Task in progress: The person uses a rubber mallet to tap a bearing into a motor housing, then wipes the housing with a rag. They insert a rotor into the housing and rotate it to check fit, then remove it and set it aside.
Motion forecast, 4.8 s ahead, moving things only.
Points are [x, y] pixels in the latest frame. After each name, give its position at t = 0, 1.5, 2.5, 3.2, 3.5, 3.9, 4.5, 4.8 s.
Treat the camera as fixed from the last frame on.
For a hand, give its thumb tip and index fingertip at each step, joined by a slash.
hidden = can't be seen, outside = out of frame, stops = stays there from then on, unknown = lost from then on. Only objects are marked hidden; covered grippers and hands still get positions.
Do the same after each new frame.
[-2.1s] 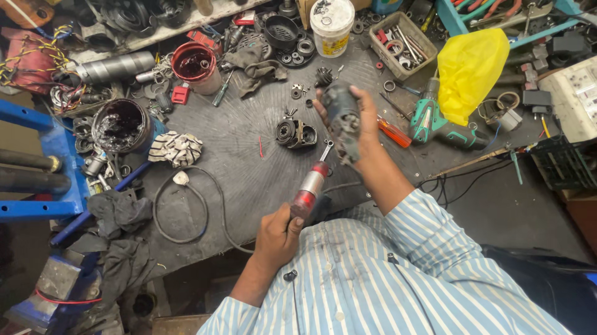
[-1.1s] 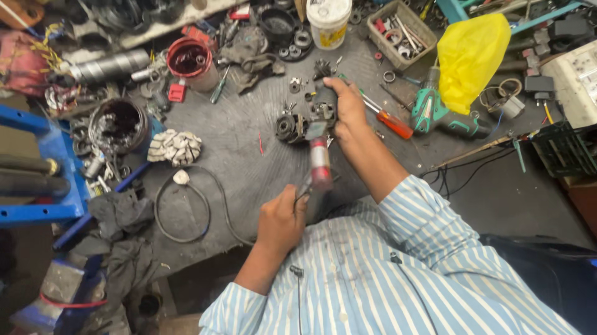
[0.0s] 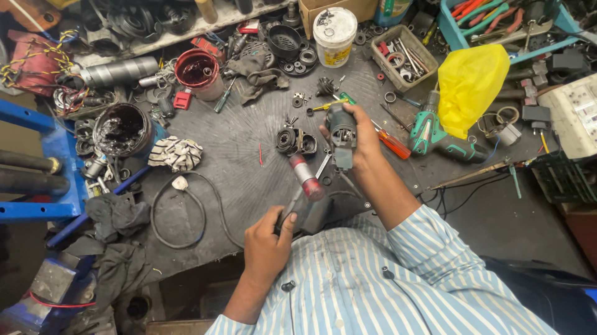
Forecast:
red-tipped mallet: [293, 203] [311, 179] [325, 184] [332, 195] [329, 188] [329, 196] [255, 188] [279, 202]
dark teal motor housing: [341, 132] [346, 153] [346, 153] [346, 153] [346, 153] [346, 153] [331, 163] [363, 170]
left hand: [294, 215]/[286, 212] [311, 195]/[299, 189] [330, 194]/[315, 185] [338, 206]/[326, 197] [340, 199]/[326, 192] [335, 206]/[320, 199] [268, 205]/[265, 192] [288, 217]/[292, 205]
right hand: [346, 104]/[336, 107] [352, 159]/[349, 137] [336, 169]/[340, 170] [370, 165]/[361, 173] [376, 149]/[376, 171] [350, 165]/[352, 178] [317, 188]/[317, 153] [366, 210]/[349, 163]

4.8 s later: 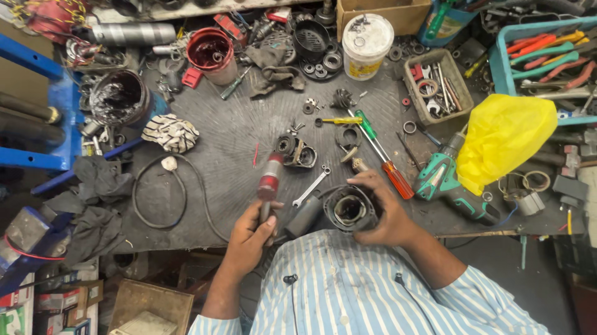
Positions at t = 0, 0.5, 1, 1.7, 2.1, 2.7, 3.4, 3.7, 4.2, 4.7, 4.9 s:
red-tipped mallet: [266, 205] [296, 187] [319, 214] [316, 212] [266, 285] [301, 216] [233, 204] stops
dark teal motor housing: [350, 207] [377, 178] [367, 128] [355, 123] [359, 124] [367, 135] [377, 166] [384, 203] [350, 301] [321, 302] [305, 272]
left hand: [273, 220]/[281, 208] [302, 202]/[293, 187] [309, 229]/[304, 221] [302, 226]/[297, 220] [287, 237]/[277, 239] [296, 216]/[292, 208] [314, 214]/[306, 199] [354, 215]/[351, 203] [327, 265]/[321, 243] [299, 256]/[300, 243] [299, 233]/[300, 226]
right hand: [354, 234]/[350, 182] [379, 176]/[391, 139] [388, 90]/[358, 100] [369, 93]/[345, 106] [375, 93]/[349, 103] [378, 96]/[351, 100] [400, 129]/[349, 107] [404, 190]/[389, 118] [386, 278]/[328, 261] [356, 281]/[312, 261] [305, 278]/[319, 249]

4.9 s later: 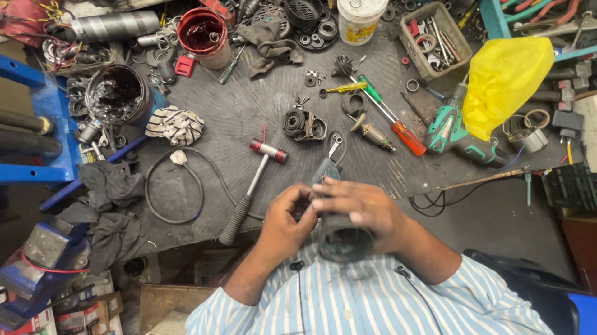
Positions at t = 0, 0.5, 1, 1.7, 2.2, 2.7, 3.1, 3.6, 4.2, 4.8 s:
dark teal motor housing: [343, 234] [362, 201] [369, 186] [319, 178] [324, 177] [290, 182] stops
gray vented rear cover: [326, 175] [317, 176] [230, 184] [217, 173] stops
gray-brown rag: [271, 48] [271, 48] [271, 48] [271, 48] [269, 45] [257, 126] [251, 154] [267, 152] [318, 146] [338, 148]
left hand: [317, 207]/[317, 201] [322, 207]/[311, 175] [228, 206]/[211, 180] [277, 115]/[282, 97] [276, 70]/[267, 60] [229, 113]/[224, 105] [246, 161]/[249, 137] [276, 160]/[268, 150] [320, 139]/[319, 134] [324, 144]/[326, 136]
right hand: [335, 246]/[351, 212] [345, 216]/[371, 182] [376, 202]/[388, 164] [335, 192]/[330, 165] [341, 195]/[341, 164] [310, 157]/[313, 101] [330, 155]/[316, 111] [302, 110]/[297, 104] [332, 136]/[334, 125] [358, 131]/[342, 133]

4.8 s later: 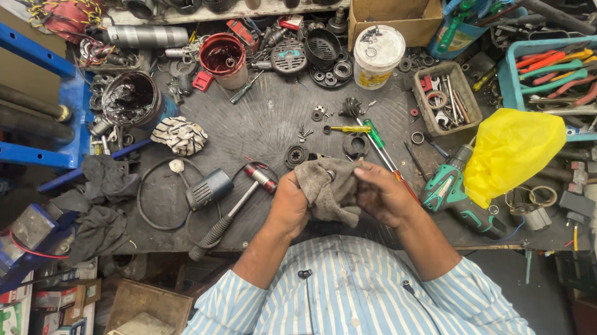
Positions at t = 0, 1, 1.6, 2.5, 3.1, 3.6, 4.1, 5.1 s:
gray-brown rag: [328, 188] [335, 187] [333, 187] [341, 181] [340, 190] [330, 187] [328, 190] [213, 154]
left hand: [323, 176]/[327, 169] [334, 179]/[335, 171] [334, 175]/[336, 167] [331, 185]/[337, 174] [340, 187]/[342, 181] [326, 180]/[330, 173] [335, 181]/[336, 171] [328, 202]/[335, 196]
right hand: [360, 170]/[344, 169] [345, 183]/[339, 174] [341, 185]/[339, 172] [347, 180]/[344, 169] [351, 185]/[349, 182] [342, 189]/[339, 181] [346, 183]/[345, 171] [336, 207]/[338, 201]

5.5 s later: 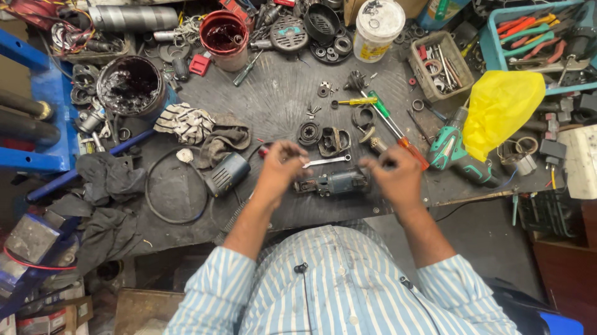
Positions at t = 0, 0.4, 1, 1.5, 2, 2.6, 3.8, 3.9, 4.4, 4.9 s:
round black bearing plate: [309, 132] [310, 131] [377, 160] [386, 165] [374, 168] [389, 166] [394, 169] [394, 169] [393, 169] [393, 174]
small metal nut: [303, 160] hidden hidden hidden [312, 153] [370, 170] [369, 180] [369, 182] [370, 190] [372, 196]
left hand: [302, 159]/[296, 151] [310, 152]/[310, 113] [375, 191]/[372, 145] [375, 193]/[372, 146] [316, 157]/[325, 142] [369, 167]/[365, 159] [367, 178]/[364, 151] [369, 179]/[366, 153] [371, 186]/[371, 159] [370, 194]/[377, 174]
right hand: [362, 163]/[378, 164] [364, 152]/[375, 128] [360, 184]/[365, 157] [357, 185]/[357, 156] [355, 183]/[353, 163] [355, 186]/[352, 164] [373, 185]/[355, 171] [375, 185]/[357, 171] [376, 192]/[356, 181] [379, 199]/[358, 188]

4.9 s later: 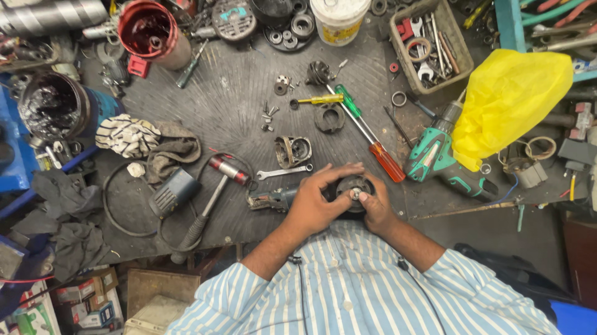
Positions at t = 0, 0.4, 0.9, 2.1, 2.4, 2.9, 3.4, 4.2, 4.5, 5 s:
gray-brown rag: [173, 151] [173, 151] [173, 151] [194, 124] [217, 141] [263, 162] [261, 167] [266, 166] [274, 169] [281, 168]
round black bearing plate: [354, 193] [356, 176] [352, 160] hidden hidden hidden hidden [348, 138] stops
small metal nut: [355, 194] [357, 174] [352, 156] hidden hidden hidden hidden hidden hidden hidden
left hand: [350, 194]/[360, 171] [354, 181]/[354, 153] [271, 124]/[263, 108] [173, 97]/[192, 103] [223, 132]/[216, 114] [273, 132]/[278, 120] [278, 138]/[280, 136] [281, 145]/[279, 143] [284, 149]/[287, 147] [283, 152]/[283, 140]
right hand: [363, 197]/[345, 181] [365, 178]/[348, 166] [337, 170]/[340, 156] [281, 110]/[272, 106] [290, 100]/[291, 99] [279, 137]/[271, 129] [288, 148]/[278, 134] [289, 156]/[285, 141] [296, 156]/[299, 145] [302, 160]/[302, 147]

